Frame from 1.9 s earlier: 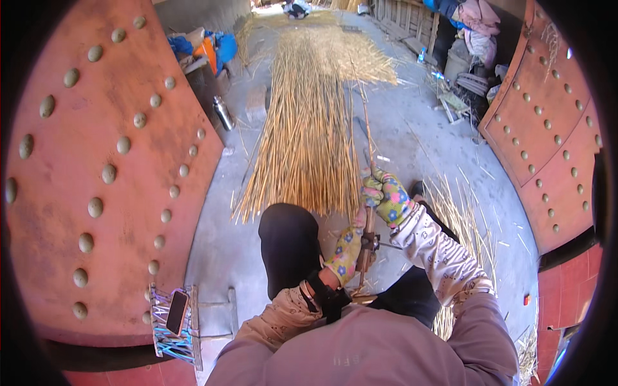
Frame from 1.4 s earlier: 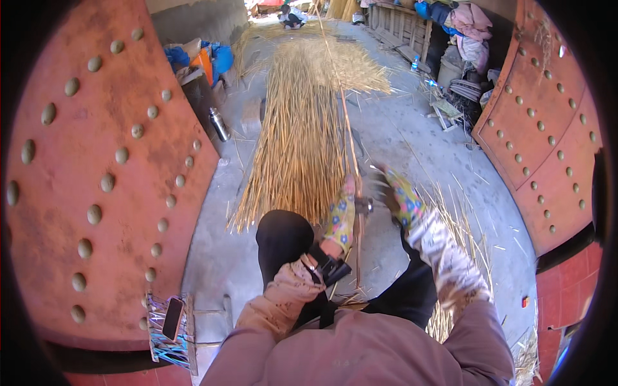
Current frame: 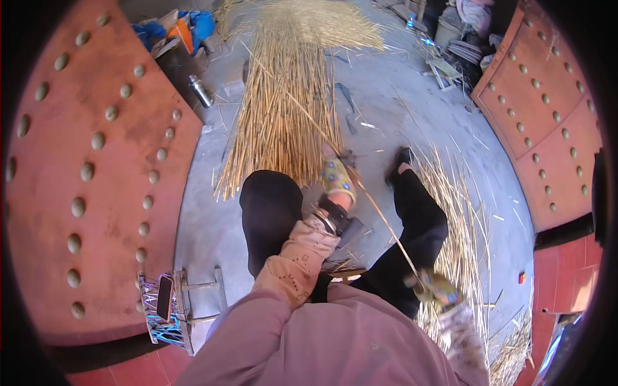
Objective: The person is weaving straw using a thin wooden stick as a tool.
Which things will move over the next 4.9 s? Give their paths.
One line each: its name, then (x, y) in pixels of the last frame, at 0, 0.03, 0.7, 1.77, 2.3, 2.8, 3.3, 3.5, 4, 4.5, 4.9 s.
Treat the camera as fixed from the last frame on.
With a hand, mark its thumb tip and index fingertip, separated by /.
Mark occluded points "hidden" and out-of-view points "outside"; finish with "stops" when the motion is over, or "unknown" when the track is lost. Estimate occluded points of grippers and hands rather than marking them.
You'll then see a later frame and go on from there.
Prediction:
wooden reed-splitting tool: (347, 162) (356, 166) (371, 186) (299, 128) (303, 143) (314, 153) (352, 229) (339, 230) (343, 243) (347, 237) (350, 242)
long reed stalk: (333, 150) (350, 162) (382, 211) hidden hidden hidden hidden hidden hidden hidden hidden
long reed stalk: hidden hidden hidden hidden hidden (338, 112) (359, 136) (346, 125) (351, 132) (360, 128) (363, 136)
left hand: (335, 158)/(346, 160) (339, 158)/(350, 160) (358, 172)/(366, 175) (279, 107)/(293, 122) (283, 128)/(302, 139) (299, 132)/(320, 147) (342, 207)/(359, 225) (326, 200)/(345, 220) (333, 210)/(346, 234) (330, 207)/(344, 229) (344, 215)/(356, 234)
right hand: (410, 278)/(407, 282) (410, 267)/(405, 270) (416, 253)/(402, 255) (469, 283)/(468, 276) (343, 181)/(345, 172) (341, 148)/(335, 150) (364, 135)/(357, 143) (349, 108)/(342, 115) (351, 138)/(346, 142) (359, 133)/(358, 140) (365, 141)/(364, 154)

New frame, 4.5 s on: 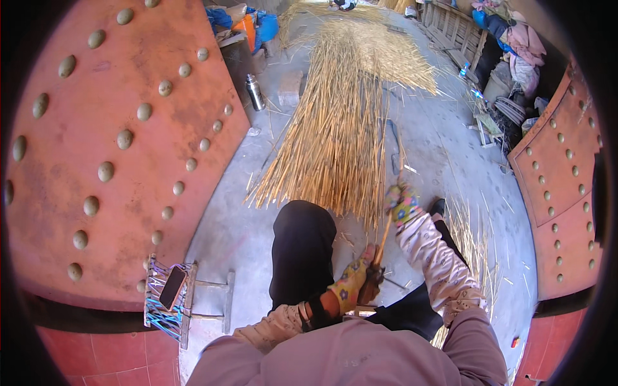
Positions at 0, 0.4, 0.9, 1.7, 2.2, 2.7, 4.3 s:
wooden reed-splitting tool: (373, 278) (374, 283) (368, 275) (369, 280) (358, 273) (362, 288) (437, 249)
long reed stalk: (401, 174) (403, 183) (389, 188) (389, 179) (379, 188) (378, 192) (435, 214)
left hand: (363, 246)/(371, 269) (374, 256)/(380, 276) (366, 243)/(375, 266) (365, 254)/(376, 264) (354, 248)/(363, 266) (370, 264)/(369, 272) (430, 225)/(432, 240)
right hand: (398, 179)/(397, 185) (402, 188)/(400, 200) (391, 184)/(382, 187) (386, 174)/(378, 177) (377, 184)/(370, 186) (375, 176)/(369, 180) (441, 272)/(429, 280)

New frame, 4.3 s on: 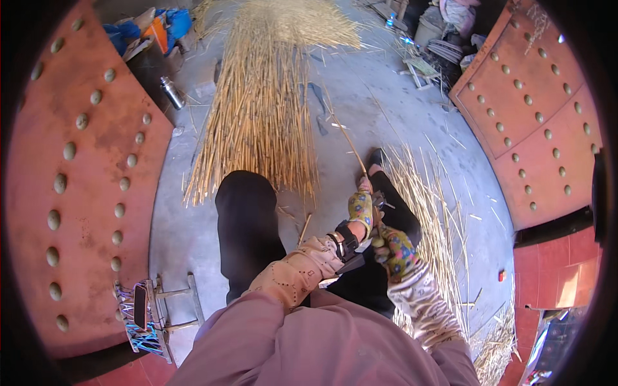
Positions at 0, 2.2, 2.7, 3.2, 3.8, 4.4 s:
wooden reed-splitting tool: (376, 203) (350, 162) (382, 172) (287, 124) (280, 163) (293, 170)
long reed stalk: (362, 166) (355, 179) (376, 167) hidden hidden hidden
left hand: (360, 179)/(368, 194) (339, 154)/(348, 154) (366, 151)/(376, 163) (267, 103)/(283, 118) (268, 145)/(283, 162) (282, 147)/(297, 168)
right hand: (381, 226)/(371, 237) (401, 319)/(398, 321) (399, 269)/(395, 271) (440, 279)/(443, 273) (323, 202)/(324, 200) (322, 181)/(318, 180)

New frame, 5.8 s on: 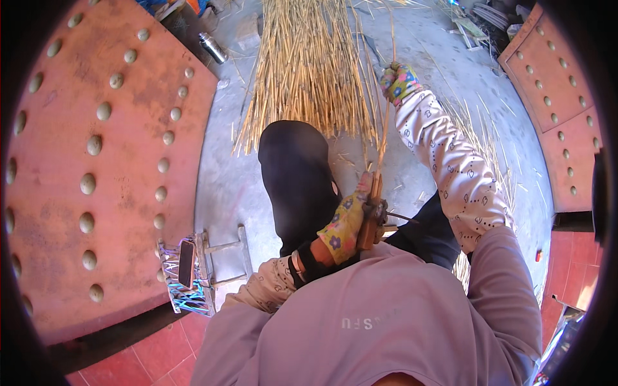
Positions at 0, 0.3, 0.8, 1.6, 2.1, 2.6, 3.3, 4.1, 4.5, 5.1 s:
wooden reed-splitting tool: (373, 211) (363, 168) (419, 145) (455, 140) (379, 94) (326, 89) (371, 101) (446, 148) (345, 56) (339, 92)
long reed stalk: (393, 72) (362, 104) (411, 101) (442, 99) (368, 72) (298, 57) (361, 71) (438, 111) (398, 142) hidden
left hand: (370, 179)/(381, 196) (356, 146)/(372, 164) (410, 118)/(418, 140) (443, 115)/(451, 126) (370, 97)/(380, 103) (357, 95)/(366, 99) (363, 99)/(373, 110) (442, 130)/(442, 134) (316, 31)/(338, 46) (333, 84)/(330, 89)
right hand: (392, 62)/(388, 65) (367, 98)/(361, 104) (424, 172)/(415, 185) (470, 213)/(460, 216) (453, 254)/(445, 257) (435, 227)/(427, 232) (437, 252)/(432, 253) (457, 216)/(448, 217) (447, 255)/(440, 255) (414, 128)/(408, 128)

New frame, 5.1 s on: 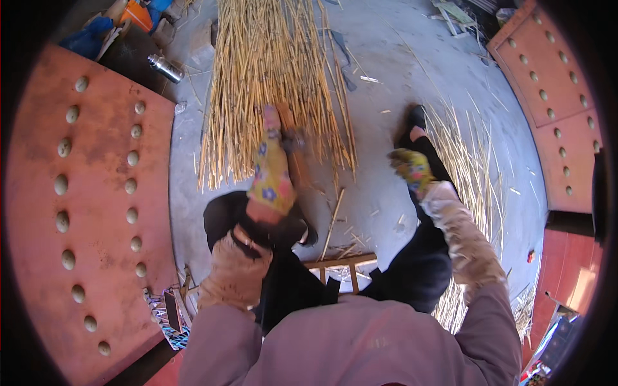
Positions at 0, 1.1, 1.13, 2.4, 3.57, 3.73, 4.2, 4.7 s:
wooden reed-splitting tool: (295, 150) (371, 239) (377, 250) (357, 301) (374, 154) (423, 188) (342, 130) (304, 141)
long reed stalk: hidden (370, 123) (377, 133) (459, 100) (328, 99) (410, 146) (311, 106) (303, 153)
left hand: (285, 142)/(284, 143) (377, 206)/(385, 220) (377, 217)/(383, 232) (361, 285)/(368, 286) (346, 131)/(373, 143) (396, 155)/(411, 167) (326, 140)/(341, 145) (283, 141)/(298, 140)
right hand: (399, 156)/(392, 154) (374, 260)/(362, 253) (381, 255)/(365, 250) (469, 105)/(445, 105) (449, 293)/(439, 295) (434, 240)/(418, 251) (426, 305)/(418, 312) (423, 307)/(417, 313)

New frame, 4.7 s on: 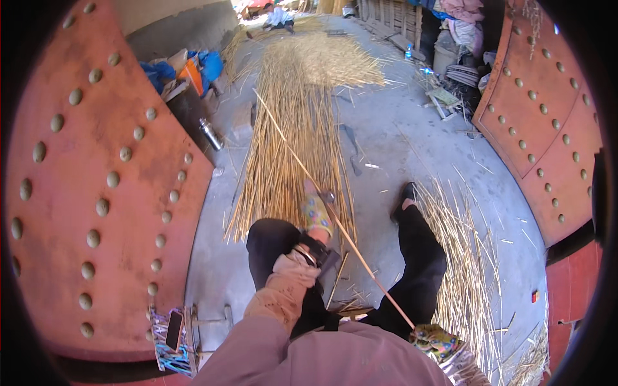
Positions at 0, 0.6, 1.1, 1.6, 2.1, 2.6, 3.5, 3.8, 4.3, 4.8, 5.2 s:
wooden reed-splitting tool: (325, 200) (351, 212) (327, 186) (312, 191) (320, 203) (350, 226) (356, 286) (350, 280) (370, 251) (366, 206) (342, 179)
long reed stalk: (325, 203) (358, 225) (371, 250) hidden hidden hidden hidden hidden hidden hidden hidden
long reed stalk: hidden hidden hidden (348, 162) (348, 162) (356, 172) (413, 144) (389, 159) (393, 153) (352, 137) (331, 162)
left hand: (311, 197)/(321, 199) (346, 205)/(357, 212) (319, 172)/(332, 176) (296, 170)/(309, 181) (307, 185)/(325, 201) (344, 204)/(355, 217) (355, 254)/(365, 276) (358, 246)/(365, 271) (367, 219)/(375, 247) (356, 179)/(372, 193) (325, 164)/(347, 174)
right hand: (420, 331)/(414, 337) (415, 335)/(409, 337) (422, 337)/(418, 341) (434, 234)/(435, 229) (366, 246)/(369, 243) (373, 255)/(362, 256) (406, 145)/(395, 147) (395, 170)/(385, 178) (395, 157)/(391, 162) (387, 231)/(379, 239) (436, 329)/(432, 335)

